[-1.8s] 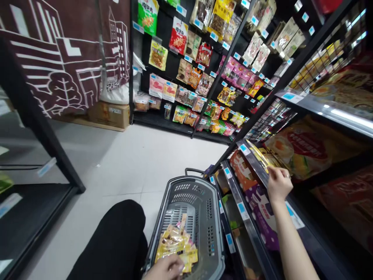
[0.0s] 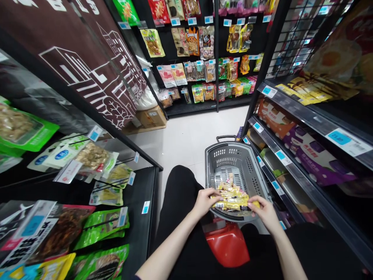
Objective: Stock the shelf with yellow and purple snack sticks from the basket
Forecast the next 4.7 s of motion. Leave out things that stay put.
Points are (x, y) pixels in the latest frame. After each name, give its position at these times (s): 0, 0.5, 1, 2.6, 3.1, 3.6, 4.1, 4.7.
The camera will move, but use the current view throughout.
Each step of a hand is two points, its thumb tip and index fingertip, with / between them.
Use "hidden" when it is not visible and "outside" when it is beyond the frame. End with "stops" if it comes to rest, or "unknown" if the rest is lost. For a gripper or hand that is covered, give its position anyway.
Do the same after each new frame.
yellow snack stick packet: (234, 200) (221, 217) (236, 203) hidden hidden hidden hidden hidden
yellow snack stick packet: hidden hidden hidden hidden (299, 90) (310, 113) (226, 200) (241, 193)
left hand: (223, 198)/(222, 197) (233, 216)/(232, 222) (225, 212)/(232, 203) unknown
right hand: (248, 204)/(249, 204) (230, 204)/(231, 197) (254, 193)/(251, 191) (297, 143)/(294, 144) (297, 99)/(303, 99) (349, 105)/(347, 104) (231, 194)/(230, 196) (260, 189)/(259, 188)

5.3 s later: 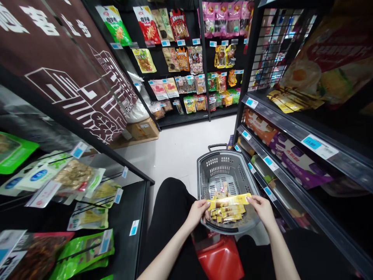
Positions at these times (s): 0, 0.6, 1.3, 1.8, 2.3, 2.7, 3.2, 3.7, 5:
yellow snack stick packet: hidden hidden (276, 101) (218, 187) (225, 209) (222, 208) (225, 207) (225, 215) (223, 223)
right hand: (247, 198)/(247, 201) (271, 162)/(269, 163) (280, 105)/(286, 105) (246, 185)/(237, 181) (234, 210)/(233, 205) (230, 210)/(232, 206) (233, 206)/(235, 206) (236, 210)/(240, 209) (219, 218)/(220, 224)

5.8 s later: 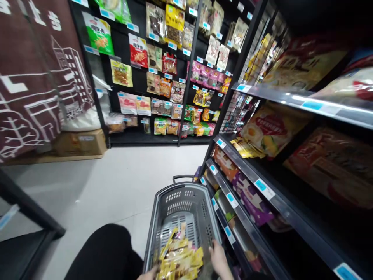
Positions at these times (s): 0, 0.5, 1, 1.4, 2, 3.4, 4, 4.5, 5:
yellow snack stick packet: hidden (240, 151) (218, 169) (183, 264) (183, 274) hidden hidden hidden hidden
yellow snack stick packet: hidden hidden hidden hidden hidden hidden (242, 150) (241, 161) outside
right hand: (211, 244)/(208, 242) (243, 155)/(247, 155) (234, 181)/(232, 179) (206, 271)/(203, 264) outside/(197, 274) (222, 231)/(221, 237) (243, 157)/(246, 158) (254, 167)/(253, 167) (203, 262)/(202, 264)

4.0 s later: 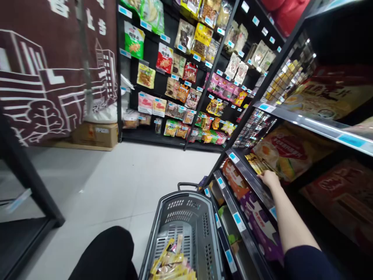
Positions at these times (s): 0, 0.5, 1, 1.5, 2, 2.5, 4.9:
yellow snack stick packet: (256, 167) (259, 181) outside outside outside outside hidden
right hand: (258, 175)/(260, 176) (275, 191)/(272, 190) outside outside outside outside (268, 172)/(267, 172)

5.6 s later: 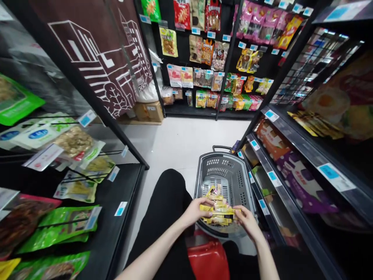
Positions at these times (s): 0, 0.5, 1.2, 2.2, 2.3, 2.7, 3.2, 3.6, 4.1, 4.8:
yellow snack stick packet: (218, 209) (224, 211) (227, 213) (226, 211) (226, 212) (228, 208) (231, 206) (230, 204) (230, 211) hidden
left hand: (213, 216)/(214, 205) (214, 215)/(216, 211) (218, 224)/(223, 210) (213, 200)/(212, 209) (212, 199)/(212, 209) (210, 197)/(210, 207) (213, 203)/(213, 195) (212, 200)/(213, 198) (214, 217)/(214, 205) unknown
right hand: (235, 211)/(233, 210) (234, 215)/(235, 213) (240, 210)/(239, 211) (239, 217)/(239, 222) (240, 215)/(239, 221) (242, 213)/(242, 217) (248, 210)/(246, 204) (248, 208)/(247, 204) (247, 210)/(247, 200) (281, 177)/(279, 173)

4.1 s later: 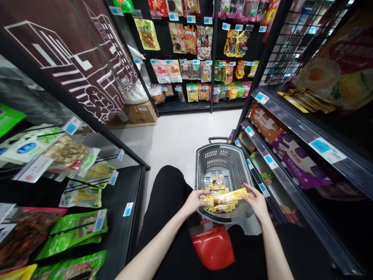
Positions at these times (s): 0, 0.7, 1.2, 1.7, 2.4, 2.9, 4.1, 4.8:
yellow snack stick packet: hidden hidden (292, 102) (302, 108) (224, 198) (225, 193) (229, 198) (228, 198)
right hand: (242, 195)/(243, 186) (272, 159)/(271, 156) (296, 112)/(294, 113) (334, 108)/(327, 110) (232, 198)/(239, 198) (246, 198)/(240, 193) (247, 193)/(244, 195) (248, 198)/(245, 193)

